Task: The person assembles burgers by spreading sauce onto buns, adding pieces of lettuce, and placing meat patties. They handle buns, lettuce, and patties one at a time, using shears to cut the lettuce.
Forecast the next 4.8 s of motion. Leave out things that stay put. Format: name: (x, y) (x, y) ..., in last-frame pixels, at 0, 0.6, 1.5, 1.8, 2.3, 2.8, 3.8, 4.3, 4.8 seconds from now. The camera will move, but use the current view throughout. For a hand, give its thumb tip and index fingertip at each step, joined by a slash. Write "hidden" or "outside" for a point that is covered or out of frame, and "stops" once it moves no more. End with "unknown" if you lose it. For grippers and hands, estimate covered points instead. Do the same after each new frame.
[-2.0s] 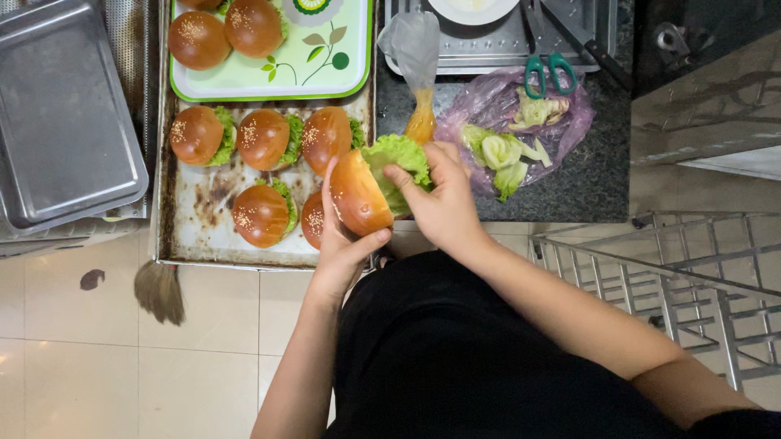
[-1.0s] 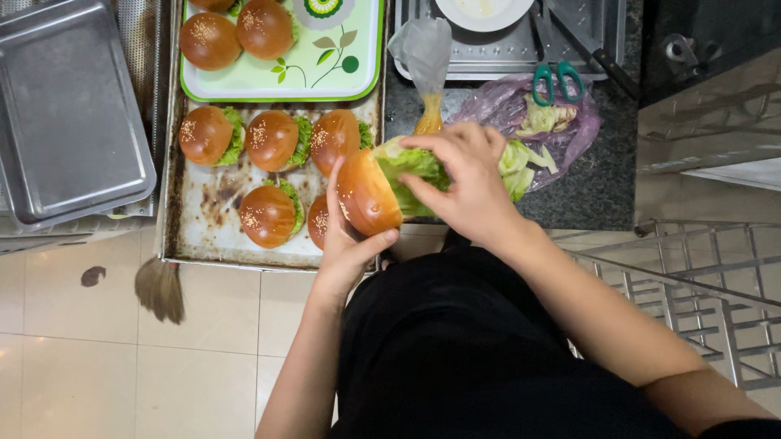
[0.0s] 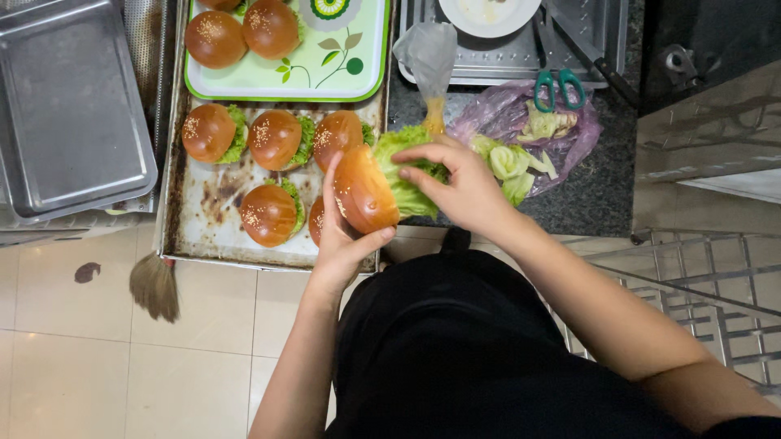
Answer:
sesame burger bun: (364, 190) (373, 195) (365, 194) (343, 201) (340, 180) (383, 144) (423, 127) (421, 131) (412, 154)
trimmed frilly lettuce piece: (409, 168) (416, 177) (408, 177) (388, 187) (389, 168) (431, 136) (467, 118) (462, 112) (456, 131)
left hand: (394, 232)/(337, 153) (395, 240)/(350, 157) (388, 240)/(342, 161) (362, 238)/(313, 173) (351, 216)/(332, 165) (397, 170)/(381, 123) (451, 126)/(423, 90) (447, 153)/(402, 97) (431, 194)/(383, 128)
right hand: (406, 178)/(400, 161) (400, 200)/(394, 175) (393, 188)/(400, 169) (458, 106)/(454, 104) (490, 112)/(486, 115) (511, 52)/(510, 49) outside (477, 90)/(484, 87) (446, 132)/(454, 104)

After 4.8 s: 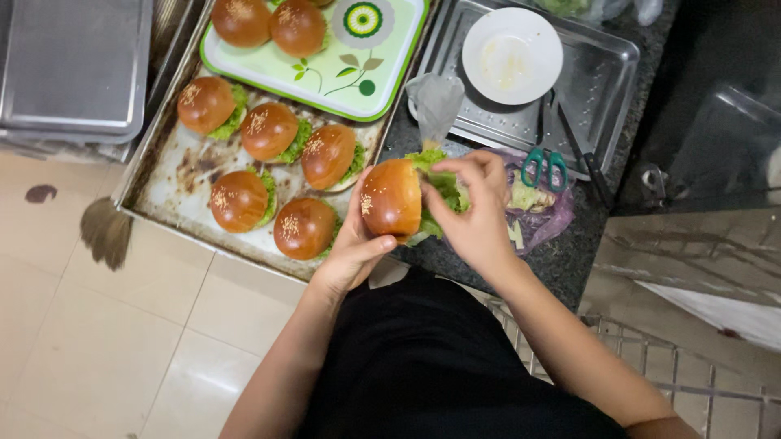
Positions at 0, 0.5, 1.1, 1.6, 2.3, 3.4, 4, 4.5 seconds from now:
sesame burger bun: (392, 198) (369, 202) (255, 202) (209, 175) (178, 182) stops
trimmed frilly lettuce piece: (437, 190) (411, 192) (291, 203) (235, 185) (206, 188) stops
clear plastic lettuce bag: (598, 9) (598, 9) (598, 9) (598, 9) (598, 9) outside outside outside
head of green lettuce: (564, 6) (564, 6) (564, 6) (564, 6) (564, 6) outside outside outside
left hand: (396, 244)/(372, 170) (314, 215)/(339, 179) (169, 190)/(214, 179) (159, 166)/(166, 144) (244, 203)/(254, 174) (533, 147)/(543, 127) outside (551, 19)/outside
right hand: (425, 194)/(439, 173) (405, 192)/(402, 163) (236, 188)/(238, 176) (253, 187)/(254, 176) (370, 190)/(372, 179) outside (550, 24)/(563, 19) outside

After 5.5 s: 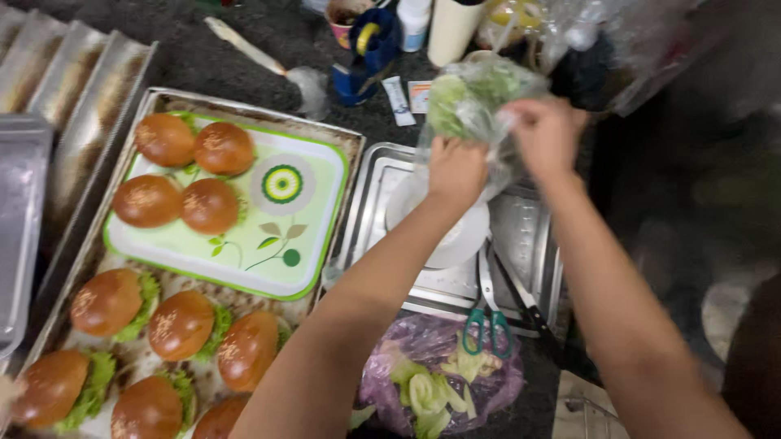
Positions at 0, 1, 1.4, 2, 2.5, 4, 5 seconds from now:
clear plastic lettuce bag: (482, 112) (513, 112) (525, 117) (526, 116) (536, 94) (536, 117) (524, 118)
head of green lettuce: (473, 102) (487, 109) (507, 115) (506, 102) (518, 97) (521, 111) (534, 117)
left hand: (482, 164)/(485, 149) (511, 150)/(502, 151) (483, 131)/(519, 69) (530, 121)/(539, 55) (496, 63)/(520, 30) (507, 88)/(509, 90) (495, 128)/(513, 105)
right hand: (516, 123)/(513, 106) (616, 34)/(601, 31) (547, 111)/(543, 108) (537, 124)/(552, 99) (535, 122)/(563, 95) (527, 131)/(559, 95) (581, 121)/(570, 122)

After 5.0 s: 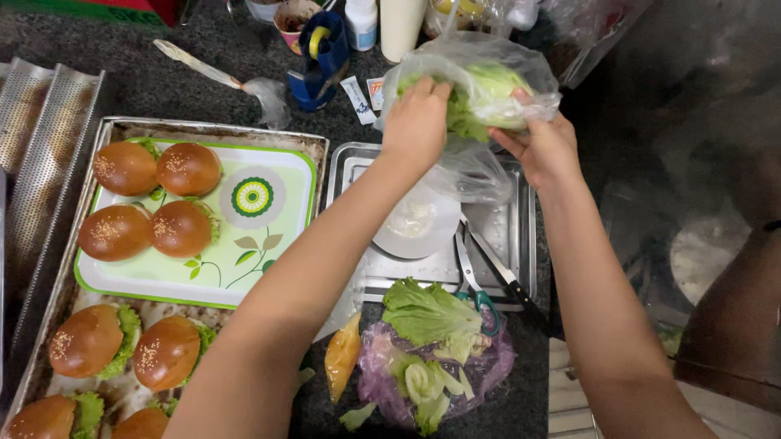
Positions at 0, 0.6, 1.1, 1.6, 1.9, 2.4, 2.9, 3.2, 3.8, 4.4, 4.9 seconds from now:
clear plastic lettuce bag: (473, 100) (481, 84) (491, 85) (479, 119) outside stops
head of green lettuce: (483, 98) (489, 98) (487, 91) (479, 112) (456, 128) (456, 128) (456, 128) (456, 128) hidden hidden hidden
bright green lettuce leaf with white stem: hidden hidden hidden (445, 172) (442, 288) (368, 389) (330, 430) outside outside (376, 366) (386, 352)
teal-handled kitchen shears: (471, 284) (471, 284) (471, 284) (471, 284) (471, 284) (471, 284) (471, 284) (471, 284) (498, 324) outside outside
left hand: (440, 115)/(453, 90) (455, 99)/(461, 79) (450, 111)/(447, 114) (413, 185)/(427, 183) (398, 278)/(419, 278) (356, 420)/(381, 387) outside/(345, 410) outside/(347, 434) outside/(361, 434) (385, 363)/(388, 359) (391, 348)/(396, 348)
right hand: (521, 96)/(513, 98) (503, 120)/(510, 101) (496, 110)/(516, 86) (481, 145)/(499, 120) (529, 242)/(478, 233) (430, 409)/(423, 406) (469, 376)/(468, 368) (465, 306)/(472, 302) (495, 307)/(503, 302) outside outside

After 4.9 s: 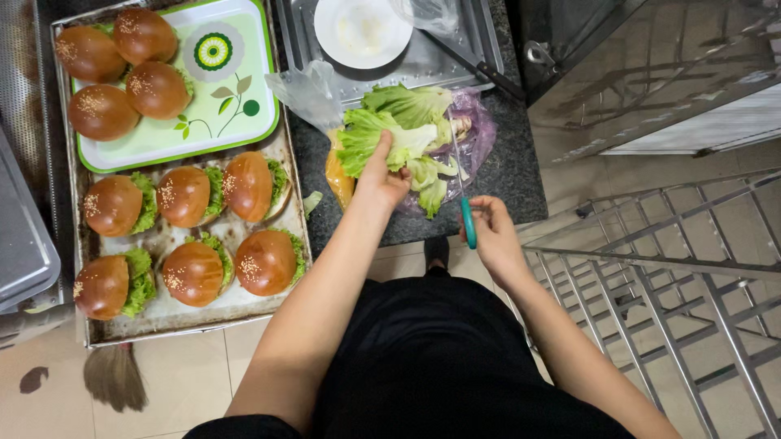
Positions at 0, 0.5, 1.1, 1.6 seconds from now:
bright green lettuce leaf with white stem: (383, 140) (381, 142) (401, 145) (381, 136)
teal-handled kitchen shears: (464, 195) (450, 202) (443, 199) (447, 205)
left hand: (385, 132)/(392, 136) (386, 132)/(392, 136) (408, 138)/(412, 140) (390, 150)/(390, 144)
right hand: (472, 214)/(469, 202) (446, 235)/(452, 199) (435, 223)/(441, 197) (447, 222)/(442, 209)

